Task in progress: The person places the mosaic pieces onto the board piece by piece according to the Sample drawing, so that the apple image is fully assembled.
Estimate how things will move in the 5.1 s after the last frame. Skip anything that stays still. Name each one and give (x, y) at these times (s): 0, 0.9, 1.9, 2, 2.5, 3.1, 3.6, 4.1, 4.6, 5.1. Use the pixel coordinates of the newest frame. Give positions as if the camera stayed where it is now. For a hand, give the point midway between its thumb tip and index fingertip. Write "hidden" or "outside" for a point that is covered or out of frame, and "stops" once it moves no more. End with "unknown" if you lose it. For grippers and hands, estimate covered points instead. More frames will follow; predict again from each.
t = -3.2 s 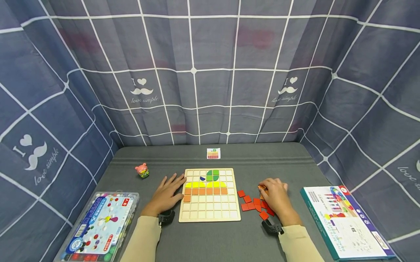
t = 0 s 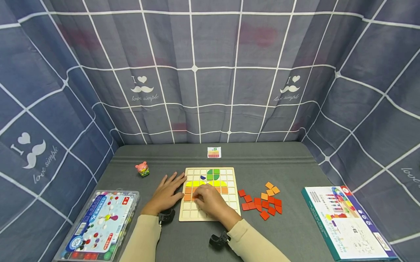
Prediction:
orange square tile: (269, 185) (269, 185) (269, 186) (269, 185) (266, 186) (242, 189) (215, 193) (202, 197) stops
right hand: (191, 200) (218, 191) (267, 187) (267, 187) (264, 187) (240, 191) (212, 196) (199, 201) (199, 201) (203, 198)

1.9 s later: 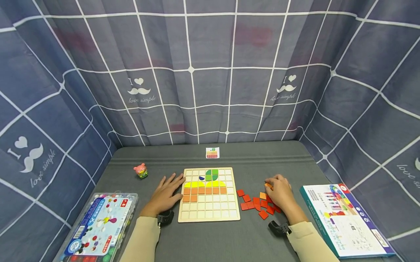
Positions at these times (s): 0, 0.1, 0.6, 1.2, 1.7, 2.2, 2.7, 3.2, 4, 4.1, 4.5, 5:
orange square tile: (268, 185) (268, 185) (264, 185) (240, 189) (214, 194) (201, 198) stops
right hand: (265, 186) (266, 187) (263, 186) (239, 190) (211, 197) (197, 202) (198, 201) (201, 198) (246, 188) (250, 188) (261, 190) (261, 197)

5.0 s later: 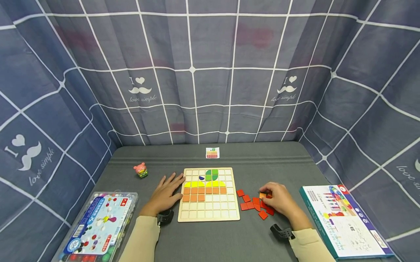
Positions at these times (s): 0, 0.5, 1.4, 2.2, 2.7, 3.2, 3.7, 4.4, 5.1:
orange square tile: (262, 196) (260, 193) (218, 196) (209, 198) stops
orange square tile: (275, 190) (275, 190) (275, 190) (275, 190) (275, 190) (275, 190) (275, 190) (275, 191) (261, 189)
right hand: (261, 197) (258, 195) (215, 197) (205, 201) (217, 195) (251, 188) (268, 190) (275, 192) (262, 192)

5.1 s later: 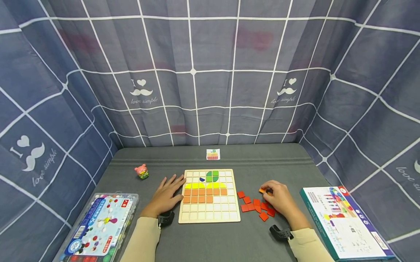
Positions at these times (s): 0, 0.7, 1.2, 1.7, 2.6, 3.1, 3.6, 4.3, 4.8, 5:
orange square tile: (262, 191) (229, 196) (217, 199) stops
orange square tile: (271, 195) (271, 195) (271, 195) (271, 195) (270, 195) (270, 195) (271, 194) (254, 193) (231, 197) (225, 198)
right hand: (262, 193) (227, 198) (215, 201) (214, 202) (255, 193) (270, 195) (272, 196) (254, 195) (229, 199) (223, 201)

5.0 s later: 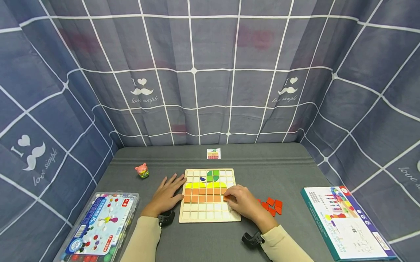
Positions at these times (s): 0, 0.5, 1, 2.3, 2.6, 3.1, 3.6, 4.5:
red square tile: hidden hidden hidden (241, 195) (241, 195) (241, 193) (222, 198) (186, 206)
right hand: (224, 200) (222, 200) (221, 202) (240, 198) (240, 198) (240, 196) (220, 202) (183, 210)

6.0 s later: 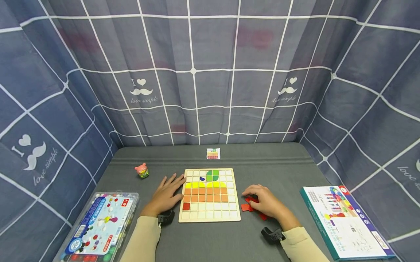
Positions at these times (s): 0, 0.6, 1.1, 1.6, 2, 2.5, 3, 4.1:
red square tile: (249, 199) (249, 199) (246, 195) (228, 196) (210, 202) (196, 206) stops
right hand: (245, 200) (247, 201) (244, 198) (226, 199) (207, 205) (192, 209) (191, 212) (244, 210)

